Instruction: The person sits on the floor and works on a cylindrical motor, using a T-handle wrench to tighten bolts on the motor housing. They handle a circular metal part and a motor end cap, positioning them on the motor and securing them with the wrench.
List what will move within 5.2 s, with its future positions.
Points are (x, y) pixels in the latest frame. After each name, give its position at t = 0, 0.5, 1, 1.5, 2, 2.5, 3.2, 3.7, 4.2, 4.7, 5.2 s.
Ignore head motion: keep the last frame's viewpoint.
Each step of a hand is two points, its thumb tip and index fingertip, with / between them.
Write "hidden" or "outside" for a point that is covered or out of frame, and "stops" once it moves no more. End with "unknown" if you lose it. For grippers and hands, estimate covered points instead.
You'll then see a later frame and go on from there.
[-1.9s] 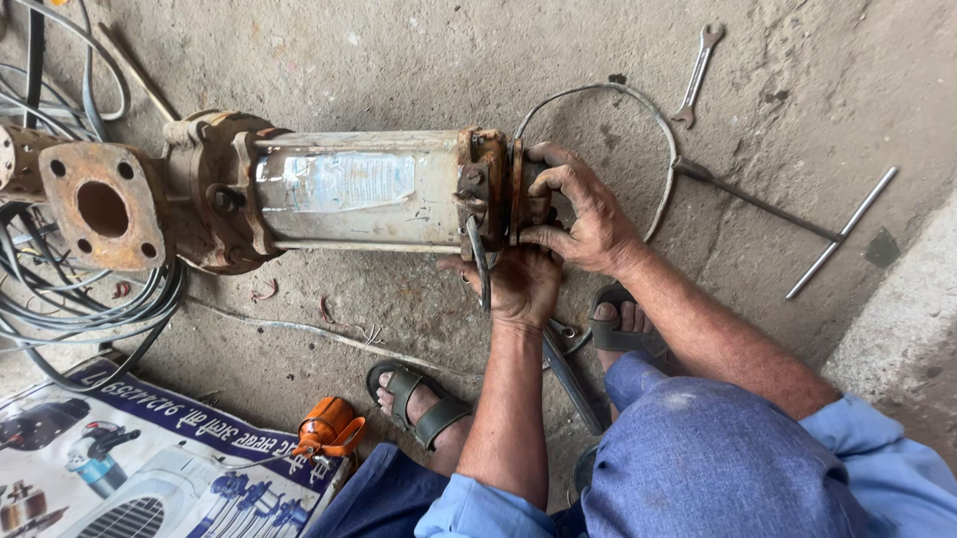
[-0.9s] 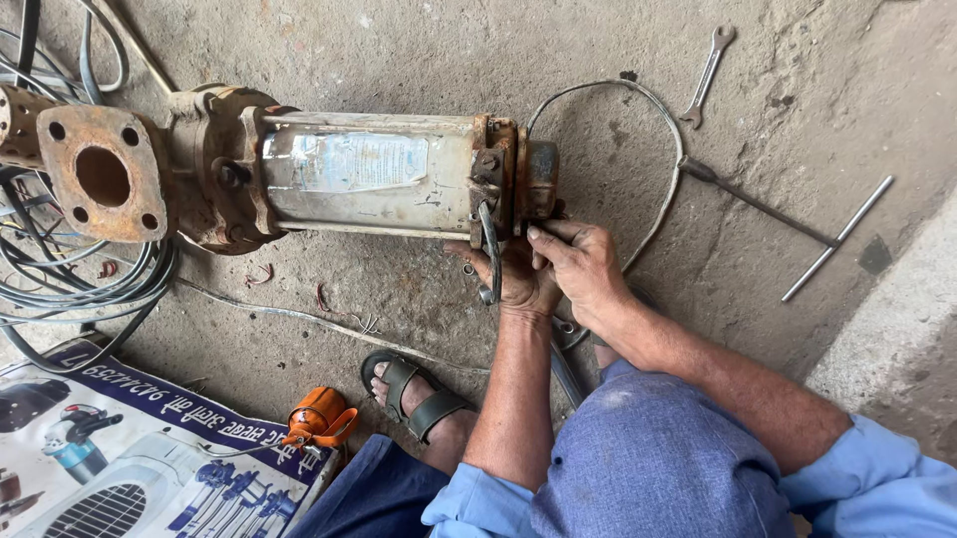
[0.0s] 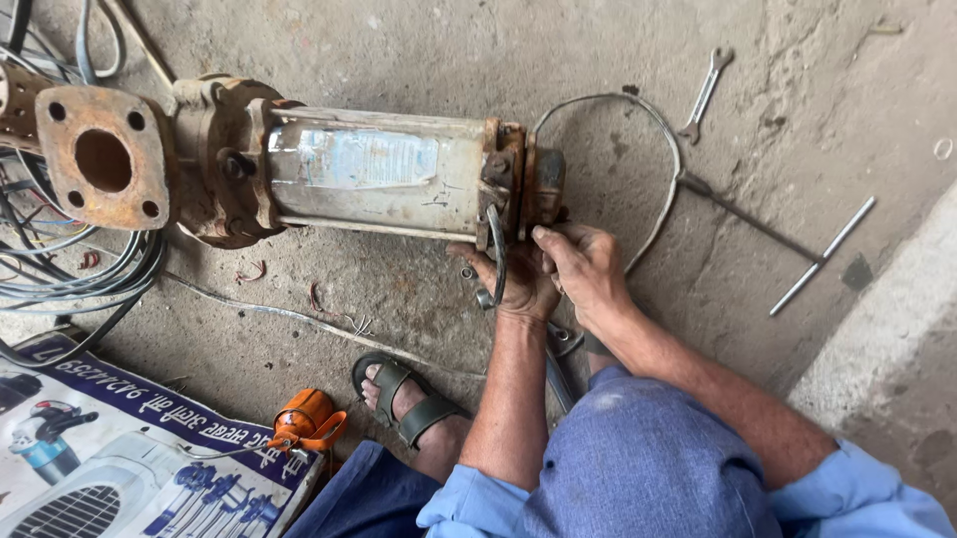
rusty bolt: hidden hidden hidden hidden (607, 172) (554, 146) stops
left hand: (448, 250)/(511, 200) (452, 253)/(509, 200) (453, 255)/(511, 203) (449, 253)/(520, 199) (497, 261)/(536, 209) (539, 225)/(536, 203) (539, 225)/(542, 211) (542, 233)/(533, 209) (552, 237)/(544, 210) stops
right hand: (539, 234)/(538, 251) (536, 232)/(539, 252) (530, 234)/(533, 251) (560, 256)/(568, 234) (591, 190)/(589, 176) (542, 151)/(549, 145) (545, 149)/(544, 149) (540, 141)/(542, 145) (543, 135)/(543, 145) (536, 131)/(544, 151) (535, 137)/(538, 145)

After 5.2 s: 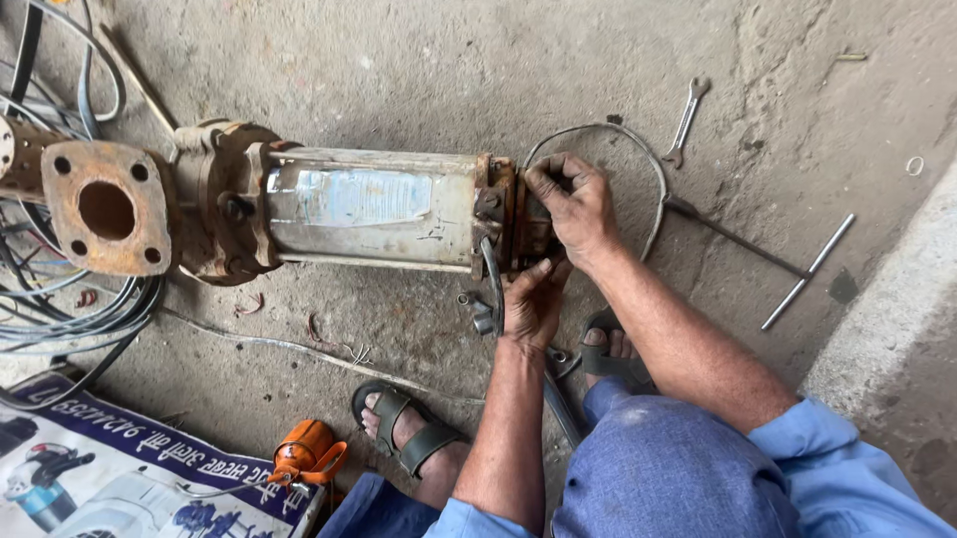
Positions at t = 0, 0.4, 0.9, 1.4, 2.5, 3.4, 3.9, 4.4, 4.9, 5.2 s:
rusty cylindrical pump motor: (325, 206) (325, 206) (325, 206) (325, 206) (325, 206) (325, 206) (325, 206) (326, 206) (328, 206) (336, 184)
left hand: (547, 267)/(532, 233) (545, 266)/(540, 245) (546, 272)/(527, 235) (553, 248)/(547, 228) (495, 356)/(474, 338) (453, 437)/(454, 415) (397, 316)/(345, 243) (404, 281)/(426, 155) (387, 288)/(439, 159) (384, 265)/(436, 126)
right hand: (524, 168)/(528, 174) (525, 163)/(531, 179) (518, 169)/(528, 169) (517, 159)/(530, 163) (594, 297)/(584, 276) (666, 257)/(650, 242) (808, 162)/(791, 144) unknown

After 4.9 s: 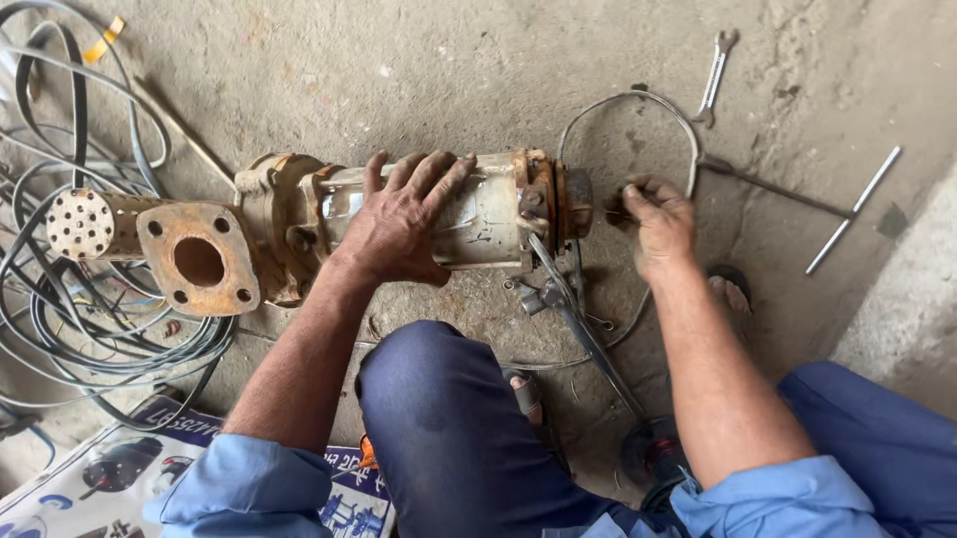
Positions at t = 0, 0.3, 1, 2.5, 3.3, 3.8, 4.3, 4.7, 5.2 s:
rusty cylindrical pump motor: (374, 218) (377, 196) (378, 146) (375, 137) (371, 145) (371, 139) (375, 140) (368, 136) (369, 133)
long grey power cable: (686, 127) (686, 127) (686, 127) (686, 127) (633, 216) (670, 196) (734, 160) (834, 104) (834, 104)
left hand: (438, 285)/(470, 156) (431, 263)/(462, 124) (425, 216)/(423, 72) (415, 195)/(398, 63) (416, 194)/(397, 61) (419, 198)/(399, 64) stops
right hand: (628, 187)/(632, 178) (590, 202)/(587, 190) (563, 165)/(570, 154) (561, 154)/(566, 145) (622, 205)/(639, 186) unknown

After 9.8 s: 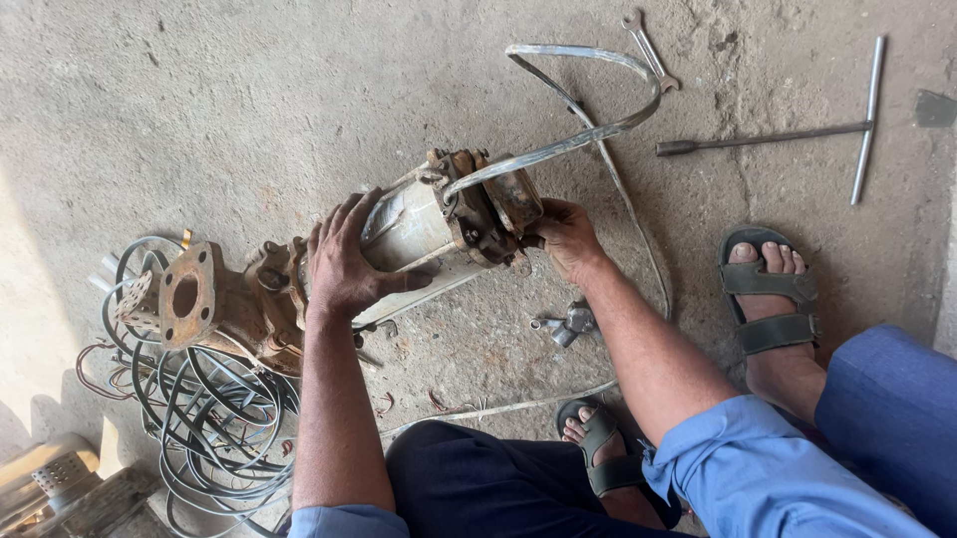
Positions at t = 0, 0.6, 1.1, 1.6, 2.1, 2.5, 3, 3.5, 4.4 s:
rusty cylindrical pump motor: (371, 247) (370, 249) (372, 249) (371, 248) (374, 260) (394, 318) (388, 313) (383, 309) (380, 332)
left hand: (433, 286)/(378, 189) (432, 284)/(377, 190) (436, 286)/(378, 191) (436, 288)/(377, 192) (446, 301)/(386, 203) (472, 349)/(417, 245) (472, 327)/(413, 247) (486, 297)/(407, 251) (506, 334)/(405, 269)
right hand: (514, 214)/(512, 199) (515, 213)/(515, 202) (520, 215)/(517, 201) (519, 212)/(514, 202) (523, 226)/(525, 208) (553, 189)/(549, 197) (522, 178)/(524, 178) (537, 241)/(556, 255) (517, 228)/(535, 257)

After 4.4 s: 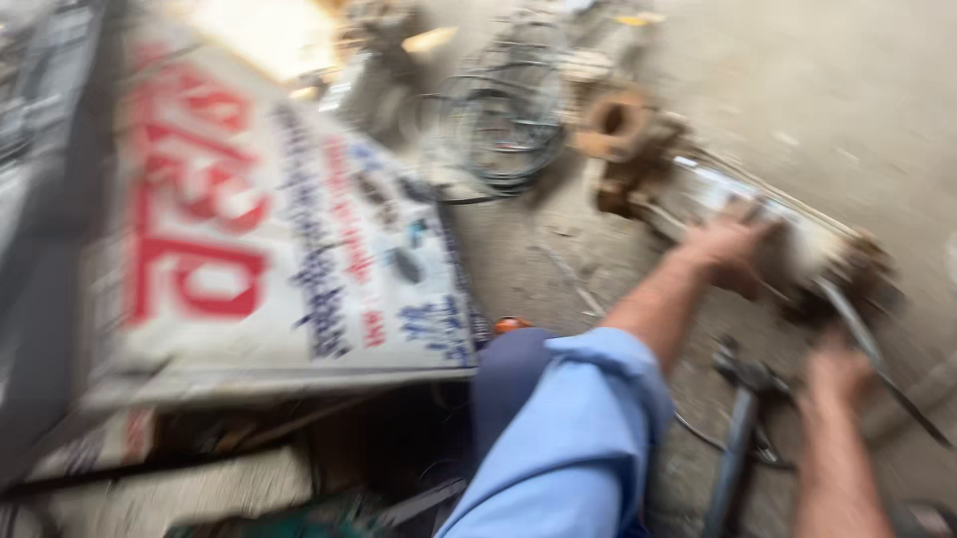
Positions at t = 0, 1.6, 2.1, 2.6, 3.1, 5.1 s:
long grey power cable: (897, 392) (934, 428) outside outside outside hidden
slim socket wrench: hidden hidden (829, 351) (879, 405) (926, 455) (481, 216)
right hand: (863, 300)/(827, 327) (863, 360)/(864, 369) outside (949, 122)/outside outside unknown

